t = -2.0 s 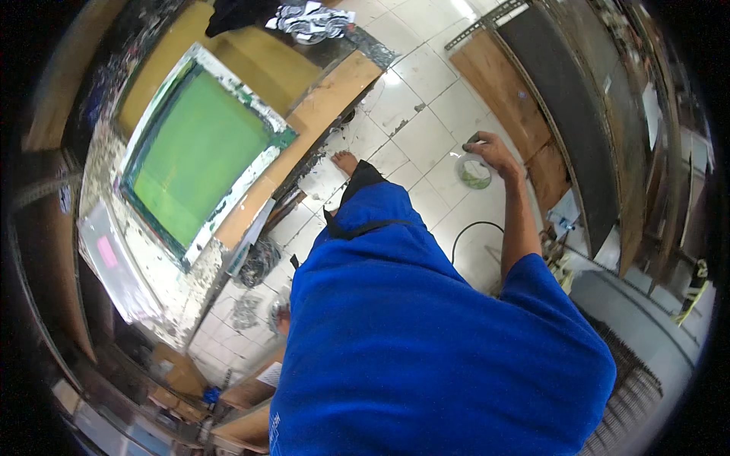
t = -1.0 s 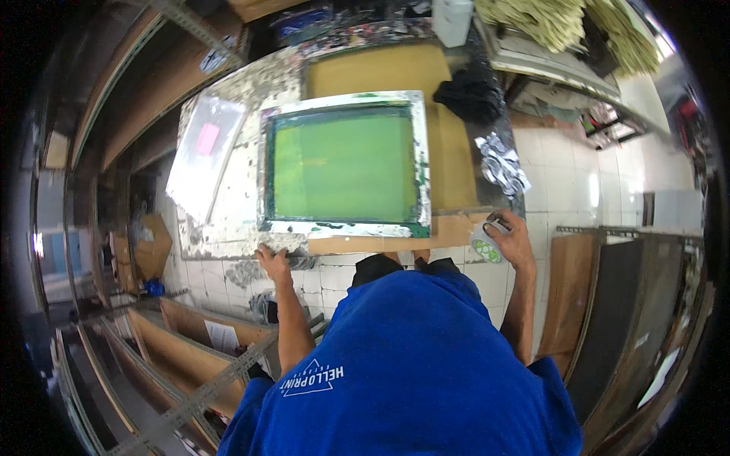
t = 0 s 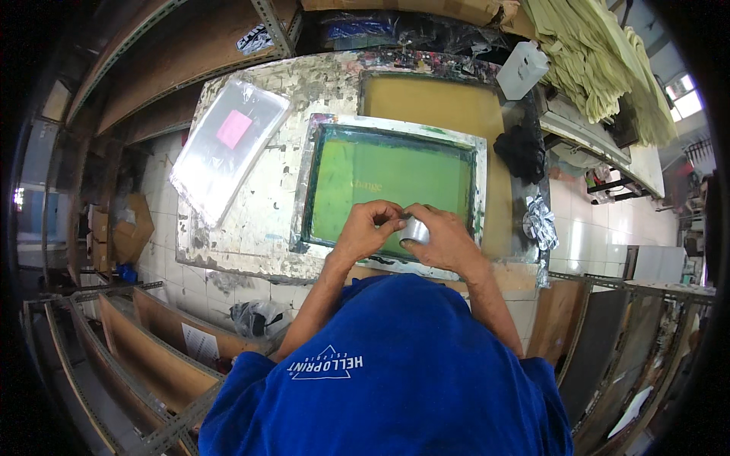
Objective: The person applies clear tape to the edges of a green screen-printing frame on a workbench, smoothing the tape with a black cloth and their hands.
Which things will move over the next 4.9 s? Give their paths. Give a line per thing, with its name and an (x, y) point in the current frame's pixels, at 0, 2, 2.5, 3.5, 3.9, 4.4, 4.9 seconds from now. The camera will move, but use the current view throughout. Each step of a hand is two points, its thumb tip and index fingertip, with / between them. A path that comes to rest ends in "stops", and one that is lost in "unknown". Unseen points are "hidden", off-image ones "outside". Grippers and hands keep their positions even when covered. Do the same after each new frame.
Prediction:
roll of clear tape: (413, 230) (523, 249) (551, 346) (510, 258) (513, 246) stops
strip of clear tape: hidden (368, 234) (302, 398) (240, 387) (237, 384) (378, 156) (396, 137)
left hand: (403, 225)/(399, 221) (193, 193)/(195, 189) (104, 221)/(112, 215) (92, 235)/(102, 230) (110, 227)/(115, 219) (231, 158)/(232, 150) (317, 129)/(301, 107)
right hand: (409, 243)/(410, 215) (522, 266)/(532, 255) (531, 410)/(548, 425) (493, 262)/(510, 252) (514, 358)/(529, 326) (495, 178)/(505, 170) (474, 154)/(488, 139)

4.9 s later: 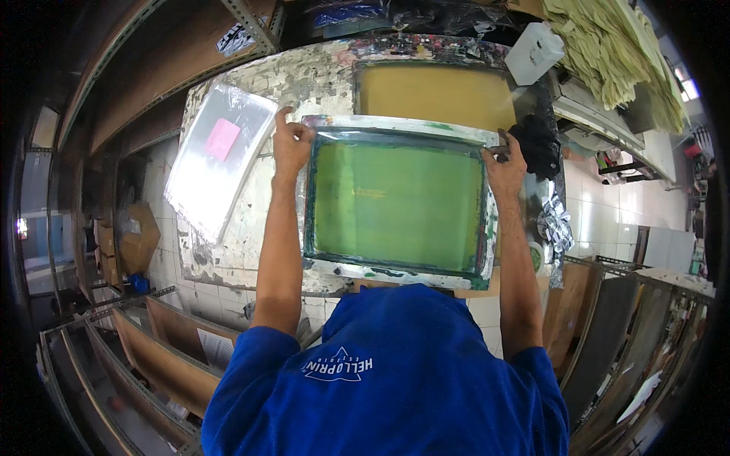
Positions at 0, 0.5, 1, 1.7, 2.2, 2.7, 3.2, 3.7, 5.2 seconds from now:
black cloth: (537, 146) (537, 146) (537, 146) (537, 146) (537, 146) (537, 146) (537, 146) (537, 146) (393, 149)
left hand: (312, 131)/(292, 109) (318, 142)/(303, 124) (321, 143)/(307, 126) (325, 142)/(310, 124) (326, 143)/(309, 121) (318, 139)/(301, 123) (318, 142)/(295, 126) (371, 163)/(365, 143) (325, 171)/(303, 152)
right hand: (485, 151)/(500, 133) (477, 156)/(490, 140) (473, 158)/(491, 140) (471, 159)/(491, 140) (473, 159)/(493, 138) (478, 158)/(495, 137) (481, 157)/(499, 139) (425, 166)/(428, 147) (387, 168)/(386, 142)

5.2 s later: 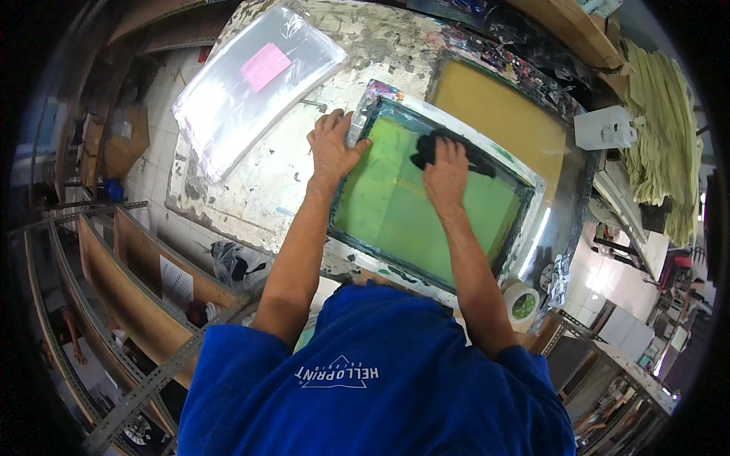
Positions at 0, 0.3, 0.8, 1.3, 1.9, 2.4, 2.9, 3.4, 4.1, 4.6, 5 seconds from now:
green screen-printing frame: (431, 196) (431, 196) (431, 196) (431, 196) (431, 196) (431, 196) (431, 196) (431, 196) (425, 177) (224, 99) (225, 126)
black cloth: (447, 152) (392, 125) (464, 159) (506, 188) (393, 124) (484, 175) (520, 193) (553, 222) stops
left hand: (367, 145)/(351, 115) (363, 148)/(350, 116) (361, 145)/(346, 117) (361, 145)/(348, 115) (358, 146)/(351, 115) (356, 145)/(347, 117) (360, 140)/(345, 113) (445, 278)/(458, 242) (502, 361)/(516, 183) (38, 234)/(65, 171) (87, 218)/(102, 195)
right hand: (430, 166)/(441, 141) (388, 138)/(389, 119) (452, 171)/(457, 150) (495, 188)/(507, 185) (377, 136)/(378, 122) (469, 182)/(475, 163) (520, 202)/(531, 194) (525, 226)/(539, 227) (542, 273)/(518, 189) (427, 228)/(442, 193) (434, 231)/(449, 197)

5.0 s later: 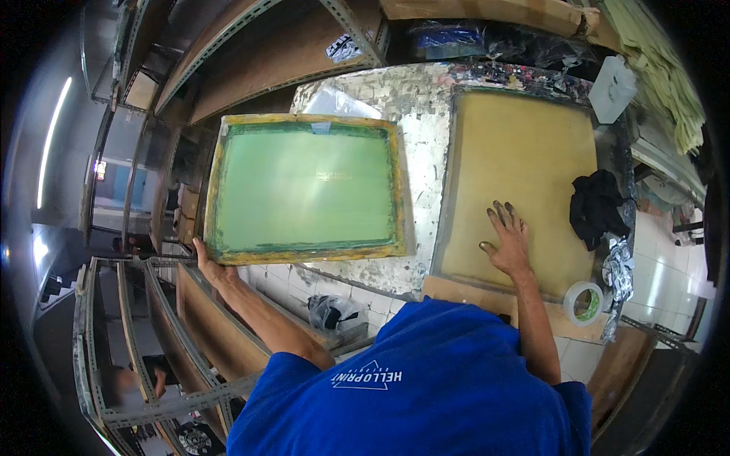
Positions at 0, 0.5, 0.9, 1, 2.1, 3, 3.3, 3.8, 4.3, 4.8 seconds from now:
green screen-printing frame: (306, 187) (370, 213) (406, 214) (409, 216) (413, 218) (410, 218) (410, 217) (406, 203) (369, 156) (479, 228)
left hand: (194, 240)/(207, 229) (246, 265)/(262, 251) (281, 253)/(291, 238) (285, 251)/(298, 238) (292, 251)/(309, 241) (290, 249)/(303, 241) (290, 249)/(303, 240) (274, 239)/(286, 228) (224, 201)/(217, 181) (508, 368)/(511, 334)
right hand: (486, 246)/(492, 212) (494, 233)/(505, 204) (497, 230)/(518, 202) (497, 232)/(518, 203) (500, 233)/(520, 206) (495, 231)/(517, 205) (495, 230)/(516, 205) (497, 223)/(518, 201) (491, 209)/(508, 185) (653, 293)/(604, 204)

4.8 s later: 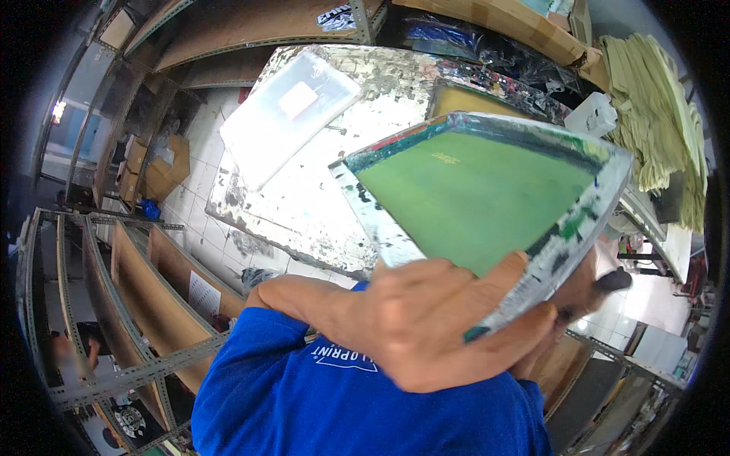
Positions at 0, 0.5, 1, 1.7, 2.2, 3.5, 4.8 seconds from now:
green screen-printing frame: (479, 199) (483, 201) (459, 201) (424, 200) stops
black cloth: (562, 207) (562, 207) (562, 207) (562, 207) (542, 193) (393, 133) (542, 192)
left hand: (502, 338)/(520, 297) (495, 356)/(568, 299) (384, 192)/(364, 156) (333, 207)/(321, 190) (353, 176)/(336, 164) (355, 178)/(341, 167) (414, 281)/(419, 260)
right hand: (615, 288)/(574, 208) (581, 254)/(578, 225) (546, 242)/(545, 225) (502, 223)/(516, 219) (544, 188)/(553, 182) (390, 154)/(392, 139) (523, 278)/(537, 269)

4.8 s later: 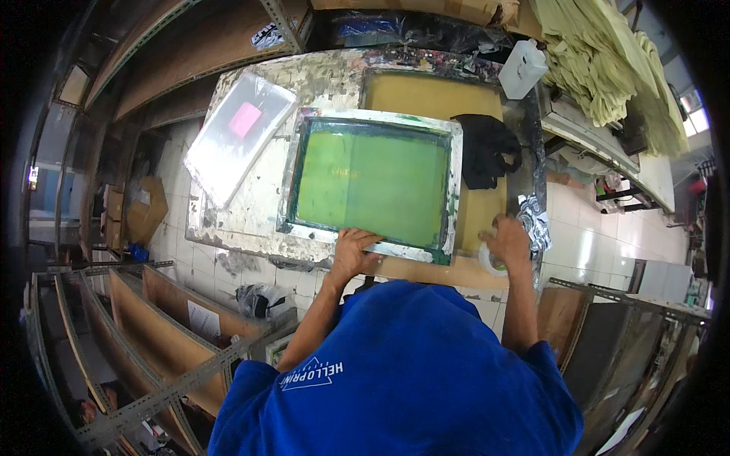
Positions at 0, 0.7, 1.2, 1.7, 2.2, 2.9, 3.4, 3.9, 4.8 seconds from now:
roll of clear tape: (493, 255) (460, 248) (403, 241) (387, 243) (452, 260) (462, 257) (471, 354) (451, 339) (494, 239)
strip of clear tape: hidden hidden hidden (336, 231) (355, 242) (340, 241) (249, 372) (231, 374) (215, 375)
left hand: (380, 260)/(380, 239) (410, 219)/(414, 210) (371, 224)/(370, 223) (310, 219)/(303, 223) (285, 219)/(281, 224) (235, 212)/(237, 211) (100, 253)/(102, 242) (95, 274)/(97, 260) (108, 268)/(110, 258)
right hand: (485, 236)/(498, 224) (459, 267)/(464, 251) (408, 264)/(411, 234) (400, 258)/(395, 228) (450, 263)/(462, 245) (460, 259)/(463, 250) (449, 391)/(454, 405) (453, 361)/(462, 375) (422, 262)/(430, 243)

